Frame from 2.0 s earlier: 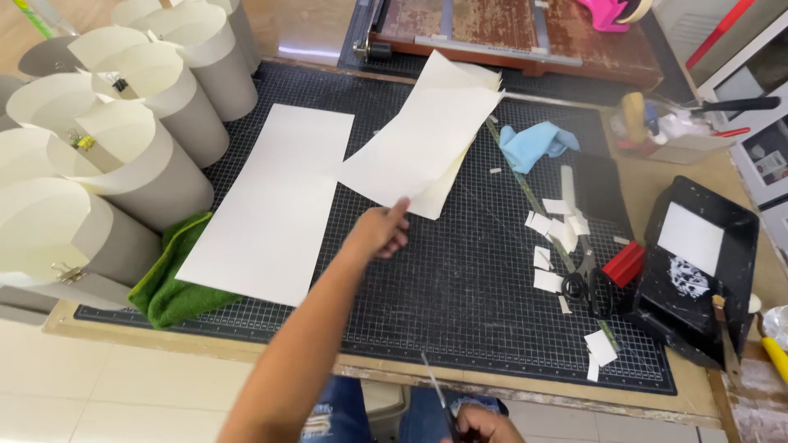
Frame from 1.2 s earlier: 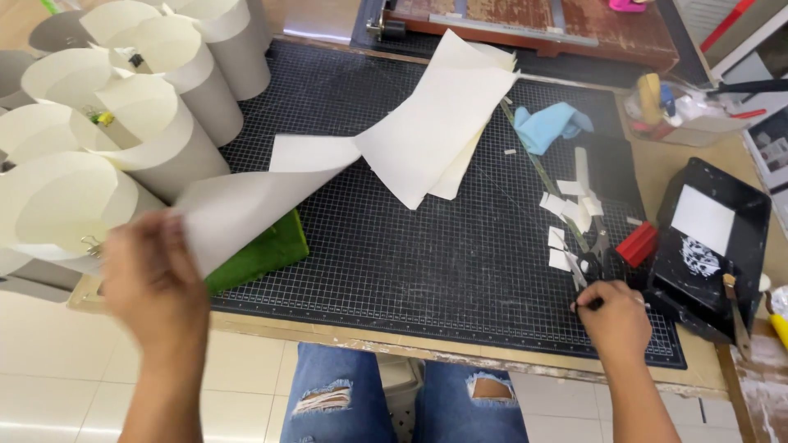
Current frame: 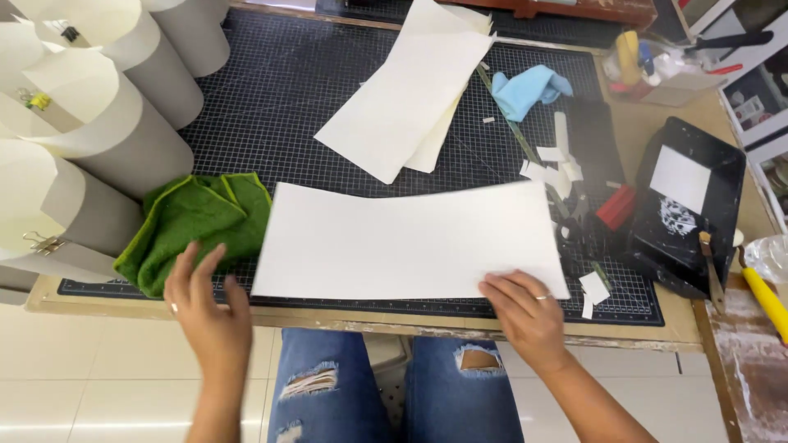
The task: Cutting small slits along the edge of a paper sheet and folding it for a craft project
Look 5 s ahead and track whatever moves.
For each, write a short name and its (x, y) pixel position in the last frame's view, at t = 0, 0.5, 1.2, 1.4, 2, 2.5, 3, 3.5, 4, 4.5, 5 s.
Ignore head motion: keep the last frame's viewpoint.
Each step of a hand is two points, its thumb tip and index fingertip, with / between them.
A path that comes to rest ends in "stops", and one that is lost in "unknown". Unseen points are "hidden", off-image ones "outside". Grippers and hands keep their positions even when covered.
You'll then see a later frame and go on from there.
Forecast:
left hand: (226, 278)/(220, 251) (448, 298)/(449, 298) (474, 303)/(471, 301) (477, 294)/(473, 294) (470, 288)/(461, 287) stops
right hand: (487, 296)/(481, 285) (477, 301)/(469, 294) (520, 302)/(519, 300) (524, 300)/(523, 297) (531, 291)/(529, 293) (529, 293)/(533, 293) (527, 291)/(535, 293) (526, 290)/(534, 295) (528, 293)/(538, 294) (528, 303)/(513, 295) (485, 336)/(513, 294)

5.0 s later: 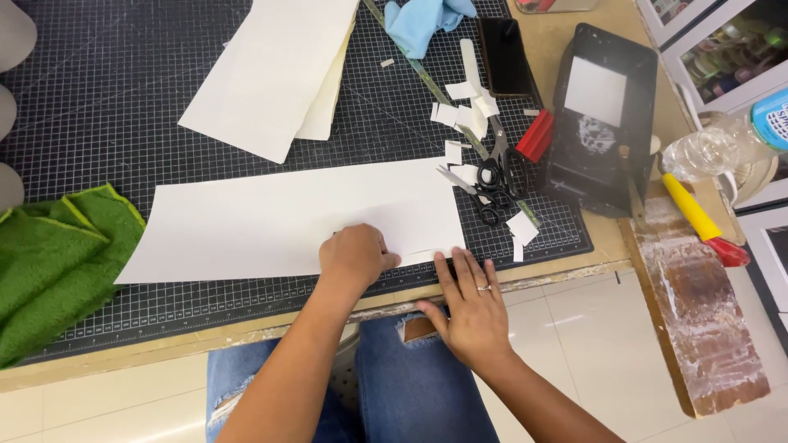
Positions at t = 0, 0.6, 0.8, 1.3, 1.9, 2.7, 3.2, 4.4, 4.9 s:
left hand: (390, 256)/(381, 255) (397, 261)/(382, 263) (398, 261)/(382, 264) (365, 274)/(362, 272) (355, 262)/(348, 263) (356, 270)/(359, 270) (353, 256)/(349, 256) (351, 256)/(343, 253) (352, 257)/(341, 254)
right hand: (416, 304)/(437, 255) (410, 299)/(419, 258) (412, 302)/(435, 253) (424, 290)/(439, 251) (425, 288)/(442, 252) (416, 302)/(421, 260) (415, 294)/(422, 259) (373, 313)/(394, 267) (392, 309)/(414, 261)

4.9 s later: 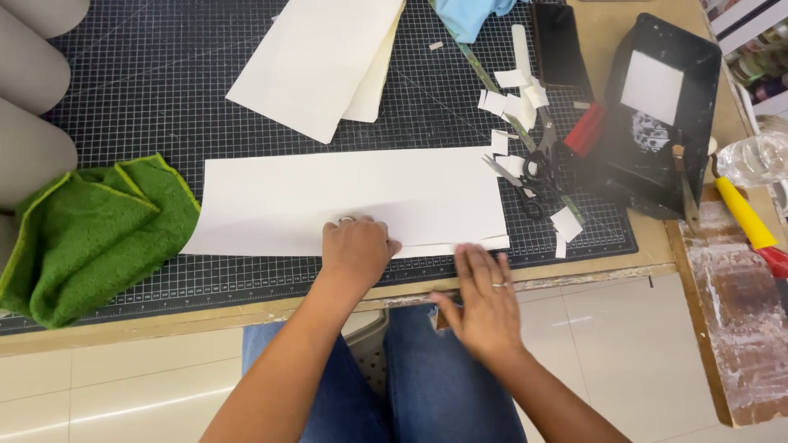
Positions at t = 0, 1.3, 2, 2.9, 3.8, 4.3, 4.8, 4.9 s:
left hand: (389, 242)/(378, 239) (378, 263)/(373, 261) (369, 256)/(363, 256) (368, 250)/(364, 251) (366, 251)/(361, 250) (362, 251)/(361, 252) (357, 255)/(354, 254) (357, 256)/(353, 254)
right hand: (430, 296)/(454, 250) (434, 247)/(431, 245) (435, 244)/(435, 239) (450, 237)/(453, 230) (455, 265)/(452, 240) (440, 268)/(442, 241) (408, 288)/(407, 256) (405, 291)/(408, 256)

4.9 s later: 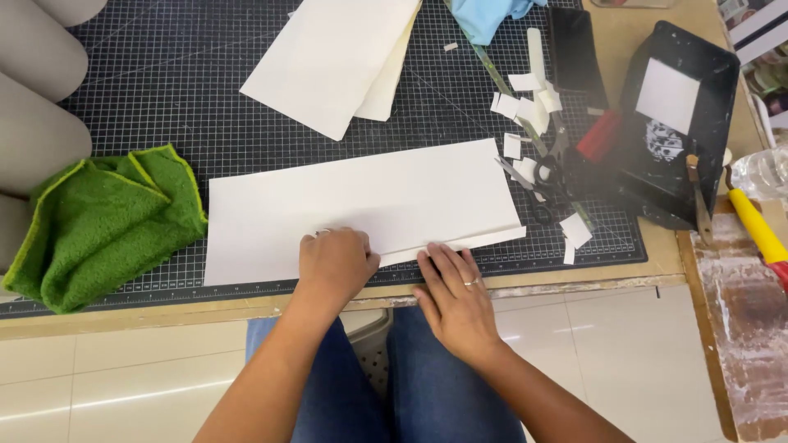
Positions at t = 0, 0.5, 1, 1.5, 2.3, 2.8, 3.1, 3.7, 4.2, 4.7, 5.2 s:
left hand: (366, 253)/(362, 251) (415, 250)/(403, 246) (414, 248)/(406, 247) (433, 256)/(427, 249) (435, 242)/(430, 242) (435, 243)/(428, 241) (434, 243)/(428, 241) (472, 238)/(466, 239) stops
right hand: (414, 290)/(418, 255) (423, 292)/(432, 251) (431, 295)/(446, 251) (472, 256)/(475, 233) (472, 244)/(476, 224) (456, 273)/(464, 239) (483, 265)/(502, 231) (506, 238)/(505, 233) (509, 238)/(510, 233) (517, 237)/(518, 236) (513, 237)/(520, 237)

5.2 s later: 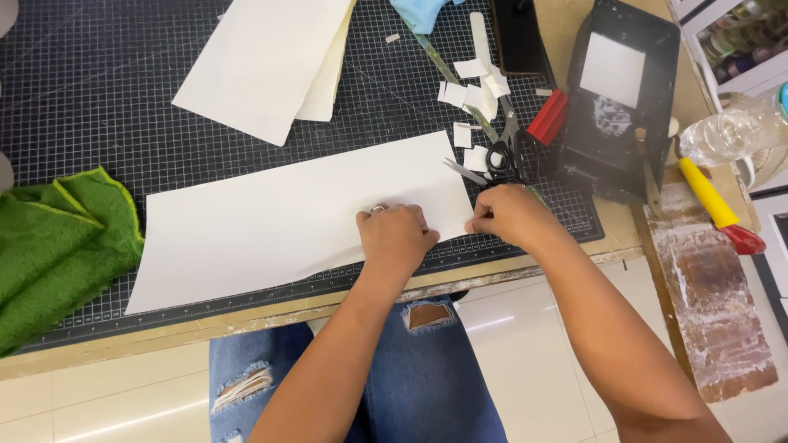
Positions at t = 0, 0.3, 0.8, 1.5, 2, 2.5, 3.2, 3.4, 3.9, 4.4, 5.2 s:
small black-handled scissors: (485, 181) (485, 181) (502, 177) stops
left hand: (427, 235)/(418, 232) (427, 235)/(417, 233) (427, 235)/(418, 233) (410, 239)/(400, 234) (342, 268)/(339, 267) (324, 269)/(320, 270) (316, 262)/(310, 262) (316, 262)/(309, 262) (319, 263)/(311, 263) (286, 272)/(280, 273) (295, 270)/(277, 275)
right hand: (469, 229)/(477, 227) (480, 229)/(494, 226) (495, 191)/(494, 188) (445, 259)/(469, 225) (441, 268)/(448, 237) (351, 297)/(349, 261) (361, 306)/(372, 254) (374, 302)/(403, 244) (323, 317)/(331, 267) (320, 319)/(324, 266) (279, 338)/(292, 279)

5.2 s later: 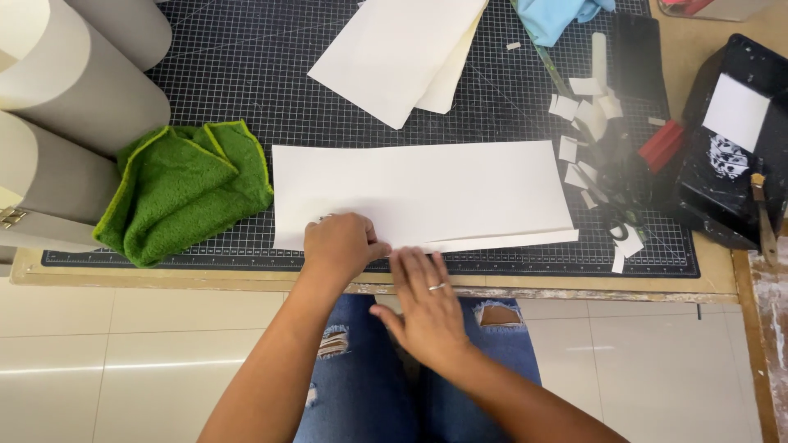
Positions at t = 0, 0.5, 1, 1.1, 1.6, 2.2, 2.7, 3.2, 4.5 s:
long white paper sheet: (420, 197) (418, 200) (417, 199) (419, 201) (451, 179) (461, 178) stops
left hand: (387, 249)/(370, 250) (379, 249)/(370, 247) (379, 249)/(370, 246) (380, 248)/(372, 247) (408, 247)/(395, 248) (410, 237)/(406, 237) (393, 239)/(386, 237) (385, 243)/(377, 241) (373, 253)/(364, 252)
right hand: (369, 307)/(392, 255) (462, 289)/(497, 245) (545, 255)/(579, 231) (554, 243)/(589, 228) (589, 198)/(612, 182) (451, 256)/(446, 237) (452, 256)/(446, 232) (452, 256)/(444, 232) (463, 257)/(485, 227)

